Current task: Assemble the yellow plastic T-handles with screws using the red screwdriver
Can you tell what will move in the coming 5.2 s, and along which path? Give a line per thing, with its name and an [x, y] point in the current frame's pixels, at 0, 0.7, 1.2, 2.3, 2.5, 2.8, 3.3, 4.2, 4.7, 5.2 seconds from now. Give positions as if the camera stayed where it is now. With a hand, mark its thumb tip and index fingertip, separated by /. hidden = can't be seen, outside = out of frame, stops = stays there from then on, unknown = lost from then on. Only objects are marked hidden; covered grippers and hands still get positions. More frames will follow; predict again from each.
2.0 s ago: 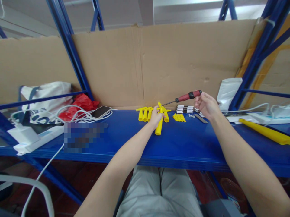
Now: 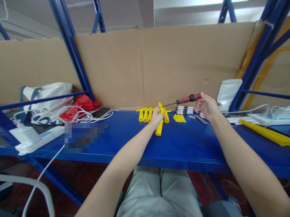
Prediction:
red and black screwdriver: [184, 100] [183, 100] [184, 99] [184, 101] [183, 101] [184, 102] [185, 103] [188, 108] [180, 115] [176, 118]
right hand: [201, 92]/[201, 98] [200, 92]/[201, 97] [200, 91]/[200, 97] [200, 92]/[202, 98] [200, 92]/[201, 98] [199, 92]/[201, 98] [199, 93]/[199, 98] [198, 98]/[201, 100] [188, 105]/[190, 105] [181, 112]/[186, 116]

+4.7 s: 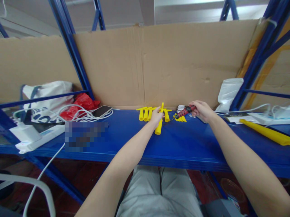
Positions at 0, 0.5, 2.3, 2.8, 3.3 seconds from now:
red and black screwdriver: [181, 114] [176, 118] [173, 124] stops
black and white card sleeve: hidden [205, 111] hidden [206, 109] [209, 105]
left hand: [163, 114]/[162, 106] [164, 118]/[165, 107] [164, 119]/[167, 114] [163, 119]/[166, 113] [165, 117]/[162, 109]
right hand: [189, 104]/[190, 104] [182, 112]/[186, 115] unknown

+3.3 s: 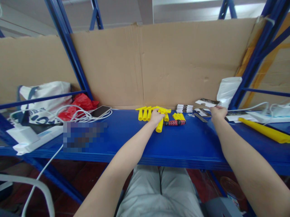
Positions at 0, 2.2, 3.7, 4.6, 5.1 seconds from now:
yellow T-handle with clamp plate: [161, 121] [171, 119] [178, 123] [176, 126] [176, 127]
black and white card sleeve: [208, 104] [167, 110] [172, 103] [165, 109] [165, 111]
left hand: [164, 116]/[161, 109] [159, 105]/[160, 104] [161, 101]/[165, 104] [163, 110]/[159, 104] [161, 111]/[156, 103]
right hand: [209, 108]/[207, 105] [173, 112]/[178, 111] [178, 105]/[181, 107] [177, 110]/[178, 110] [167, 118]/[170, 113]

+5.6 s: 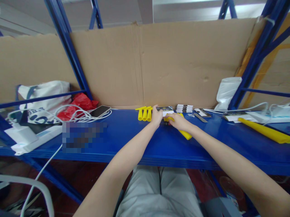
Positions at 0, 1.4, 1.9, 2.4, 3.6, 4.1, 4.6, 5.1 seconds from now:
yellow T-handle with clamp plate: [179, 127] hidden hidden [253, 127] stops
black and white card sleeve: [165, 111] hidden hidden [232, 114] stops
yellow plastic T-handle: [166, 115] [166, 115] [166, 115] [166, 115] [165, 108] [167, 104] [175, 105] [176, 109]
left hand: [161, 110]/[158, 104] [162, 108]/[159, 104] [162, 109]/[160, 105] [165, 117]/[168, 119] [165, 112]/[164, 104] [162, 104]/[158, 98] [161, 101]/[160, 100] [168, 107]/[162, 102]

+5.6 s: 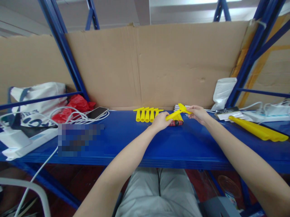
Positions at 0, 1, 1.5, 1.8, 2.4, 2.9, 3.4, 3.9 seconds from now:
yellow plastic T-handle: [174, 115] [158, 115] [154, 114] [138, 110] [131, 111] [143, 110] [148, 118] [150, 119]
small silver nut: hidden [122, 145] [122, 145] [122, 145] [122, 144] [153, 136] hidden hidden
left hand: [172, 119]/[171, 117] [163, 116]/[162, 116] [161, 113]/[159, 113] [149, 102]/[147, 103] [142, 104]/[139, 104] [154, 106]/[151, 105] [157, 114]/[156, 112] [160, 116]/[160, 114]
right hand: [185, 109]/[187, 109] [191, 108]/[189, 109] [183, 110]/[180, 111] [145, 139]/[141, 136] [122, 144]/[121, 145] [153, 136]/[154, 138] [191, 115]/[191, 116] [190, 115]/[190, 115]

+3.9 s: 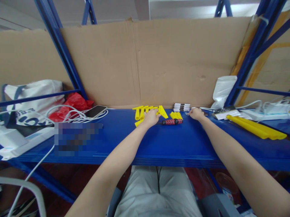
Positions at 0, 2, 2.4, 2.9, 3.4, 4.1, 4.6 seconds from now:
yellow plastic T-handle: [149, 118] [149, 118] [150, 119] [151, 119] [151, 119] [152, 119] [156, 119]
flat metal blade: hidden [195, 113] [189, 101] [165, 111] [165, 110] [168, 111] [174, 115]
left hand: [159, 115]/[159, 113] [160, 116]/[159, 113] [160, 116]/[159, 113] [160, 114]/[160, 110] [161, 114]/[165, 108] [161, 116]/[167, 110] [167, 117]/[173, 112]
right hand: [189, 113]/[189, 114] [197, 113]/[196, 112] [190, 103]/[190, 106] [168, 112]/[170, 114] [167, 112]/[169, 115] [168, 110]/[170, 113] [171, 109]/[172, 109]

